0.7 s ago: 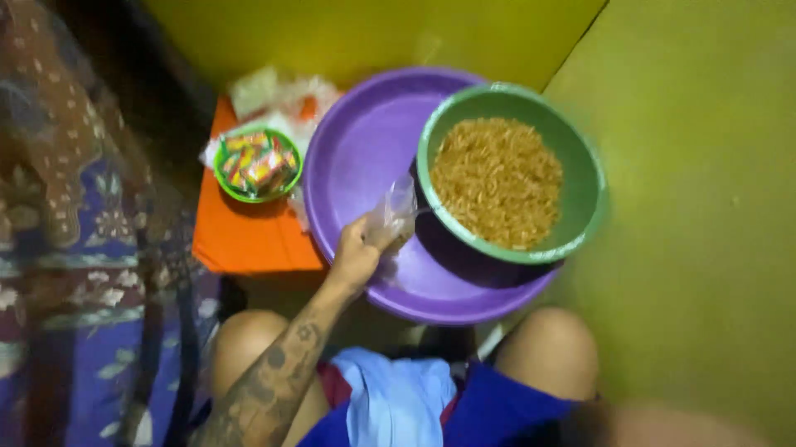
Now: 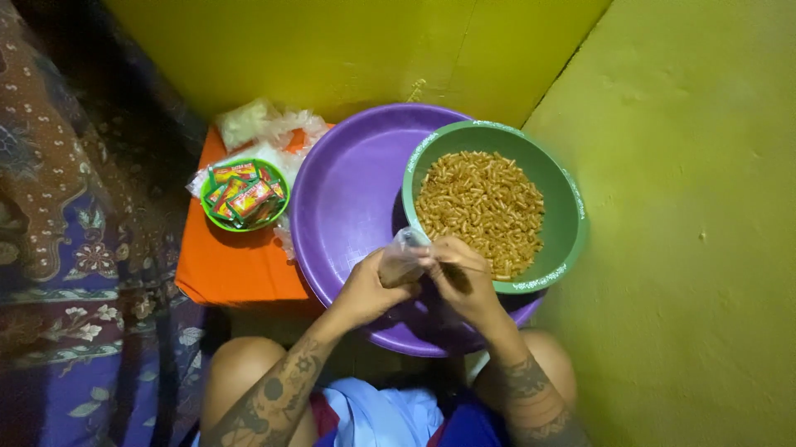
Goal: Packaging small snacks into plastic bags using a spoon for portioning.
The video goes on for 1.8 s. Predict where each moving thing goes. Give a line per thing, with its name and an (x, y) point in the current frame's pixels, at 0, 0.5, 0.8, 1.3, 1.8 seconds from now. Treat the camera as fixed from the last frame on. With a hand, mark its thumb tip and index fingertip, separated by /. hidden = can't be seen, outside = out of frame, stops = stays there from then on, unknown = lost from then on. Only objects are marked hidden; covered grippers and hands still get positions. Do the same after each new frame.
small clear plastic bag: (403, 258) (405, 240) (366, 238) (377, 239) (386, 243)
metal spoon: (445, 262) (506, 227) (498, 224) (494, 230) (504, 221)
left hand: (420, 296)/(414, 264) (401, 275)/(402, 246) (394, 257)/(396, 231) (398, 269)/(385, 247) (406, 272)/(393, 253)
right hand: (420, 259)/(415, 254) (542, 220)/(506, 211) (511, 219)/(492, 225) (490, 223)/(475, 235) (523, 210)/(510, 208)

